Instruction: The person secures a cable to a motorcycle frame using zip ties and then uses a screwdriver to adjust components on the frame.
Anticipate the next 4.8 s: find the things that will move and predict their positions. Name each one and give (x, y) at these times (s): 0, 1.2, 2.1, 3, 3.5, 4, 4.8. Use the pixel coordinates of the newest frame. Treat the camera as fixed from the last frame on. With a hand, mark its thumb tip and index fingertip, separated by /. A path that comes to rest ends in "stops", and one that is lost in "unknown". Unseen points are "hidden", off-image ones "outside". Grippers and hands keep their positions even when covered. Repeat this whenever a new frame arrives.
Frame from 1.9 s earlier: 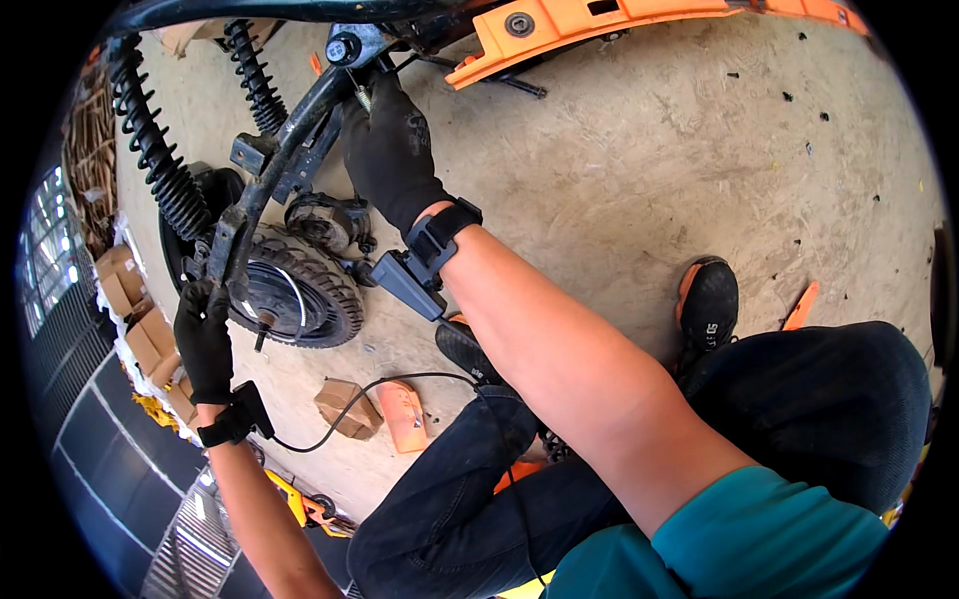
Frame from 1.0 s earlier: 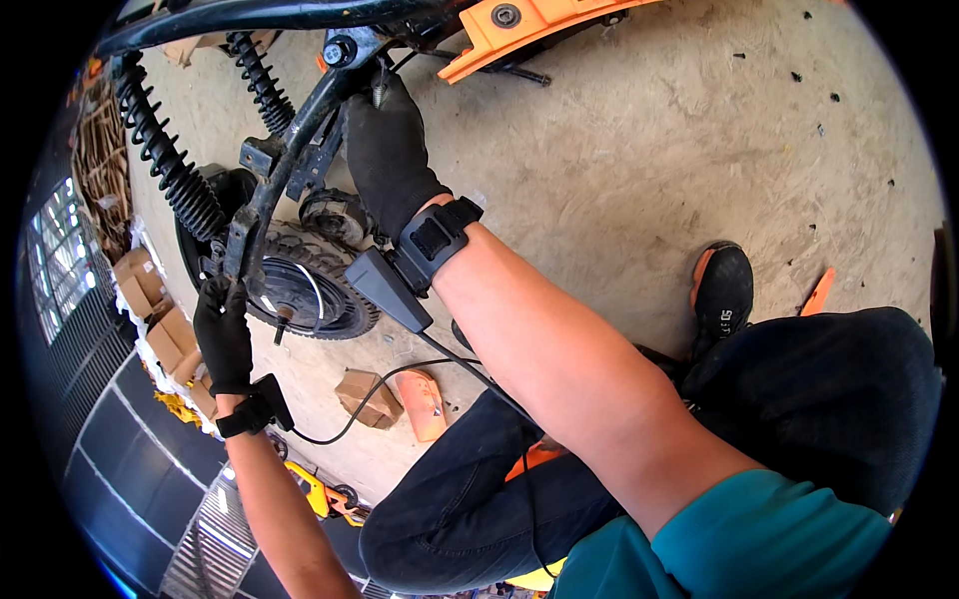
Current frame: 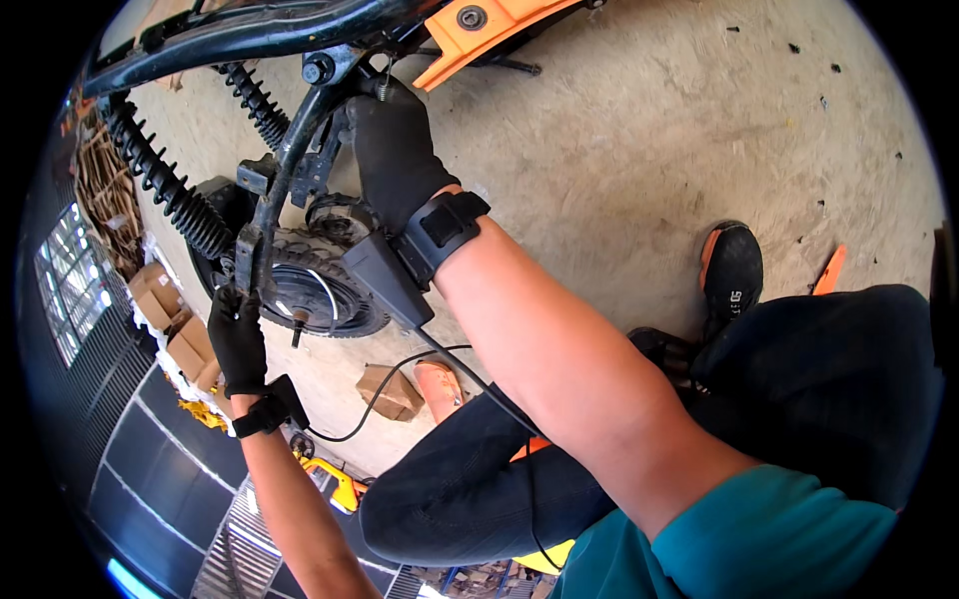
black brake cable: (382, 85) (364, 87) (366, 93) (367, 98) (365, 90) (370, 89) (371, 96)
left hand: (251, 296)/(248, 294) (253, 293)/(253, 293) (408, 158)/(376, 116) (426, 120)/(434, 108) (416, 123)/(415, 107) (413, 134)/(425, 108) (414, 142)/(385, 96)
right hand: (349, 107)/(341, 108) (341, 87)/(347, 88) (352, 115)/(369, 112) (425, 109)/(421, 95) (385, 122)/(389, 98) (380, 126)/(389, 99) (378, 130)/(383, 113)

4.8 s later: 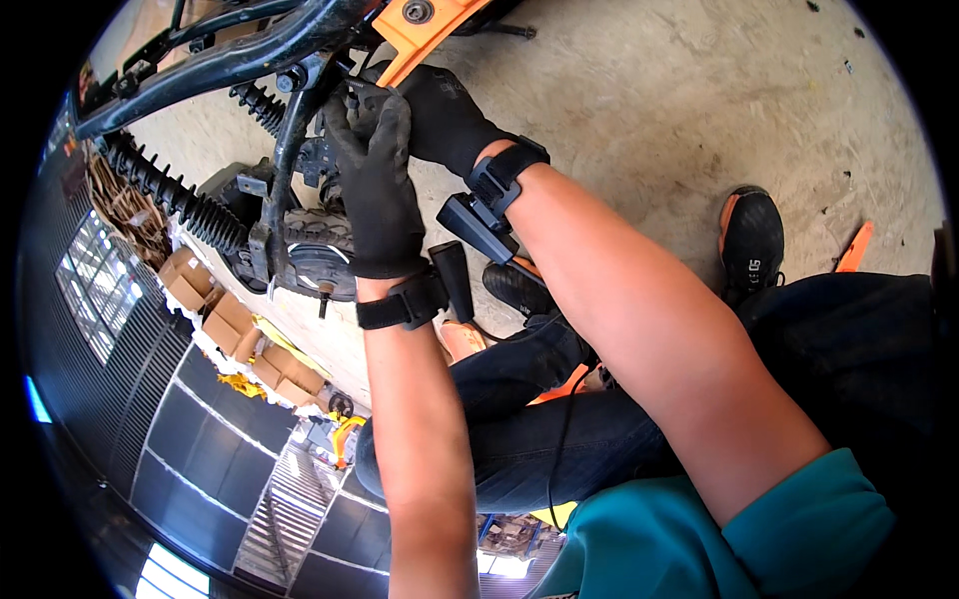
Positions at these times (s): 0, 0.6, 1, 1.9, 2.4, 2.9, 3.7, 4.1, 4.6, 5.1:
black brake cable: (360, 82) (358, 89) (349, 83) (359, 68) (352, 100) (358, 89) (343, 132) (350, 119) (360, 144) (377, 52)
left hand: (404, 125)/(370, 83) (324, 99)/(301, 85) (322, 89)/(301, 81) (393, 126)/(393, 104) (431, 80)/(360, 66) (444, 103)/(413, 93) (394, 210)/(376, 185) (427, 153)/(422, 139) (391, 123)/(353, 104) (363, 69)/(349, 53)
right hand: (373, 112)/(378, 93) (366, 97)/(372, 83) (357, 101)/(363, 90) (368, 79)/(376, 55) (396, 73)/(387, 56) (411, 70)/(407, 62) (350, 81)/(340, 42) (356, 87)/(342, 38) (354, 92)/(337, 35) (363, 91)/(341, 50)

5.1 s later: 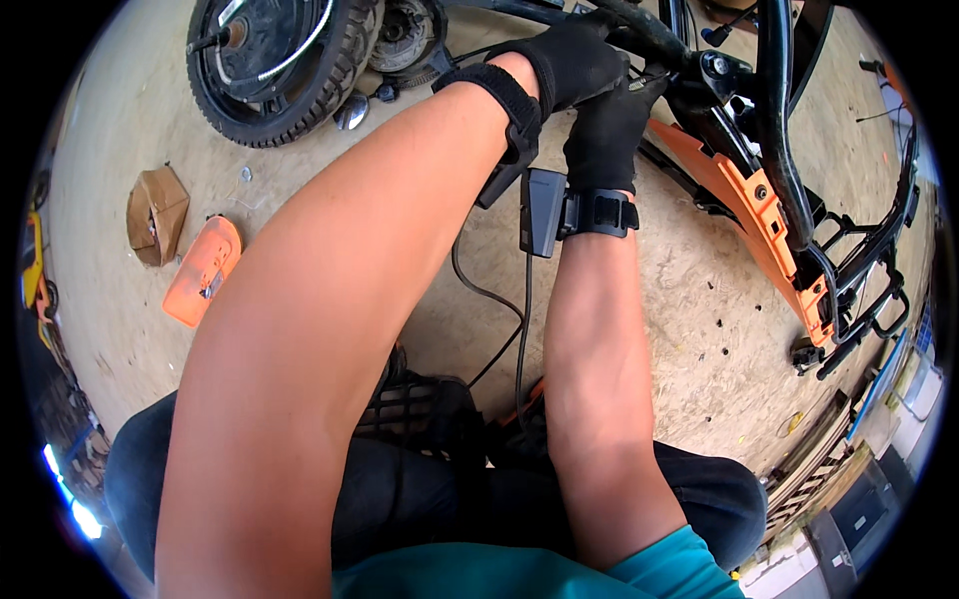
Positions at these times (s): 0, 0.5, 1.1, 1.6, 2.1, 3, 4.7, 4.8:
black brake cable: (637, 75) (645, 74) (486, 50) (554, 40) (565, 39) (499, 44) hidden hidden
left hand: (620, 60)/(615, 37) (606, 68)/(603, 68) (595, 68)/(591, 70) (611, 72)/(610, 48) (661, 108)/(638, 65) (611, 86)/(634, 60) (591, 87)/(604, 67) (590, 87)/(603, 67)
right hand: (606, 61)/(642, 45) (605, 57)/(632, 49) (587, 56)/(640, 45) (592, 73)/(603, 63) (601, 84)/(603, 68) (627, 67)/(611, 62) (567, 65)/(620, 53) (565, 65)/(621, 53)

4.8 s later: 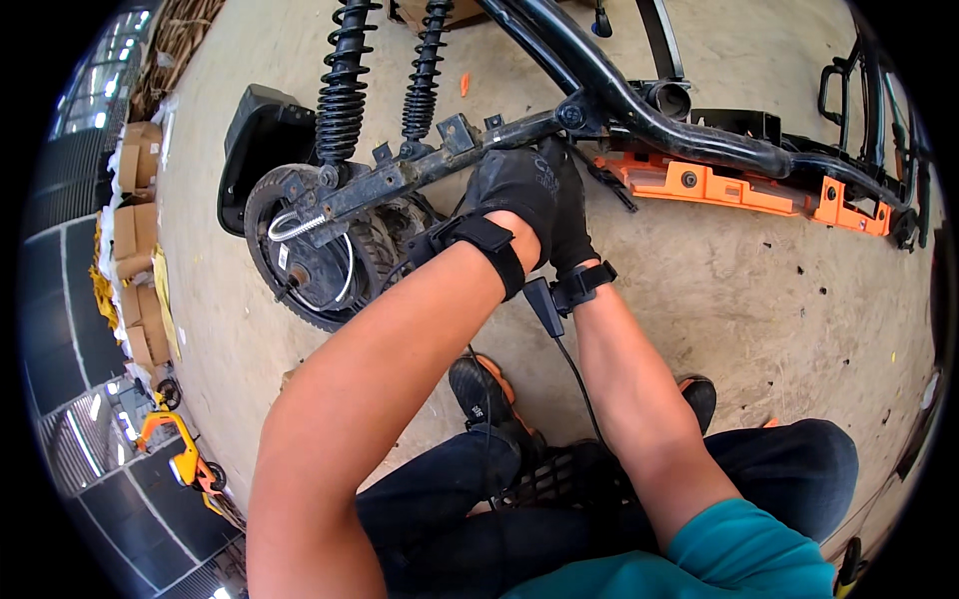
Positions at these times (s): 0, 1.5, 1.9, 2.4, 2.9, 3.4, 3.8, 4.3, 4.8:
left hand: (537, 183)/(537, 155) (564, 182)/(556, 174) (534, 166)/(530, 153) (507, 159)/(508, 136) (512, 168)/(512, 143) (519, 166)/(527, 135) (521, 167)/(526, 139) (520, 218)/(515, 156) (546, 207)/(543, 152)
right hand: (509, 180)/(540, 132) (511, 195)/(535, 153) (503, 176)/(516, 141) (526, 185)/(528, 177) (525, 154)/(515, 157) (518, 152)/(509, 152) (509, 159)/(506, 155) (532, 166)/(523, 164) (523, 157)/(519, 160)

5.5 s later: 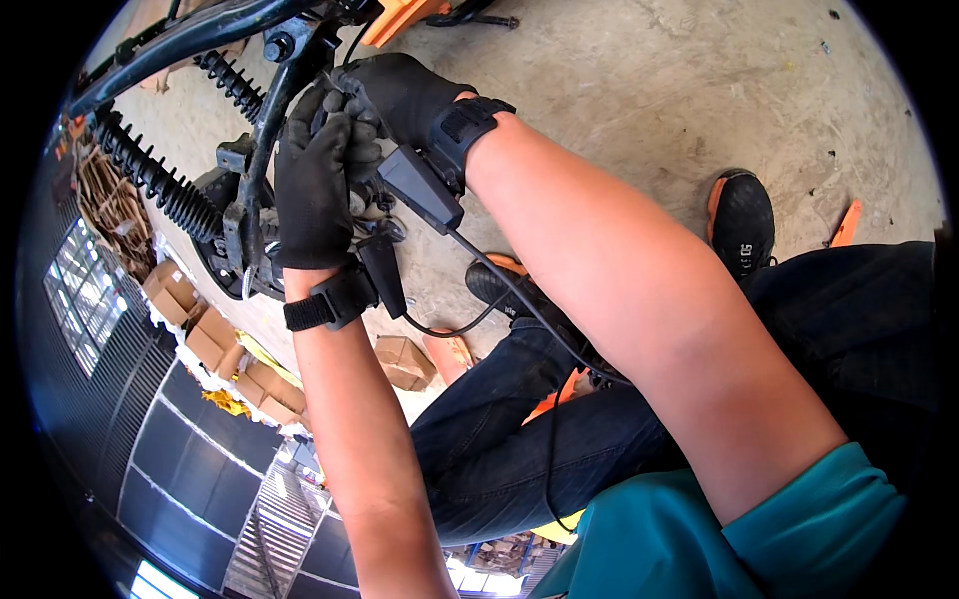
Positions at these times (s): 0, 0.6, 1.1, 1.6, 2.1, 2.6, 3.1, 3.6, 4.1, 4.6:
black brake cable: (346, 63) (343, 64) (341, 121) (341, 114) (340, 108) (348, 143) (341, 113) (340, 106) (350, 51) (350, 46)
left hand: (340, 116)/(333, 86) (383, 133)/(386, 123) (401, 179)/(405, 173) (440, 182)/(434, 171) (456, 179)/(450, 174) (403, 226)/(400, 235) (455, 188)/(462, 186) (412, 166)/(417, 174) (330, 118)/(313, 70) (344, 84)/(332, 73)
right hand: (333, 87)/(335, 108) (338, 85)/(332, 101) (320, 73)/(321, 65) (320, 78)/(330, 76) (325, 78)/(333, 86) (312, 83)/(313, 88) (329, 81)/(334, 88) (327, 86)/(347, 98) (344, 86)/(353, 98) (358, 78)/(354, 82)

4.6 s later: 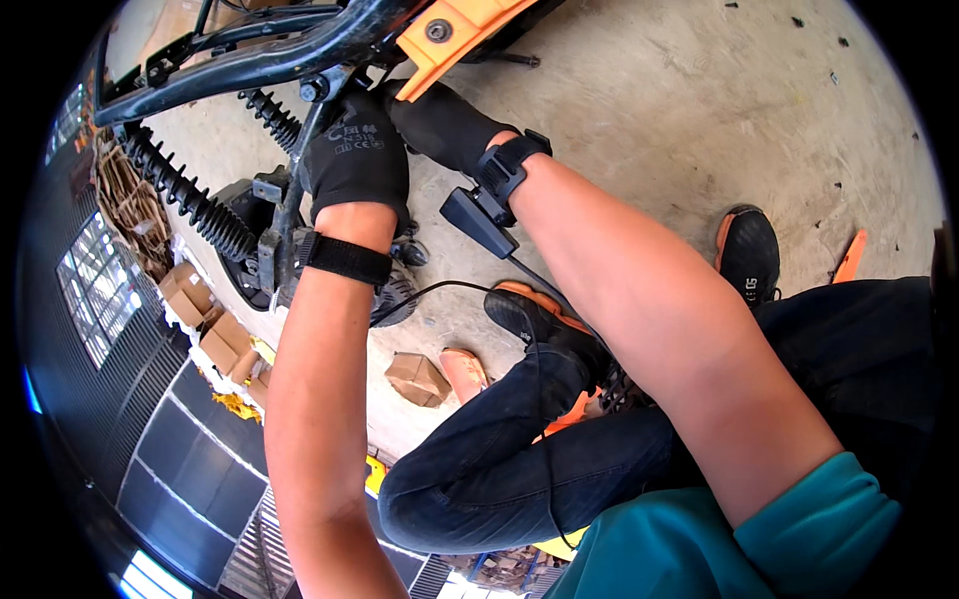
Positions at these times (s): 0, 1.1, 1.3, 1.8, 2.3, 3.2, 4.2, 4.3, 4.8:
black brake cable: (379, 81) (373, 99) (371, 100) (370, 113) (386, 75) (383, 81) (384, 74) (383, 77) (380, 81)
left hand: (374, 119)/(362, 107) (391, 184)/(361, 132) (393, 178)/(355, 134) (414, 144)/(371, 108) (408, 157)/(369, 104) (386, 131)/(371, 111) (379, 124)/(368, 106) (379, 124)/(366, 105) (377, 144)/(362, 117)
right hand: (387, 113)/(382, 115) (387, 98)/(390, 107) (389, 108)/(389, 120) (383, 106)/(389, 107) (388, 117)/(379, 99) (397, 130)/(391, 121) (392, 108)/(383, 121) stops

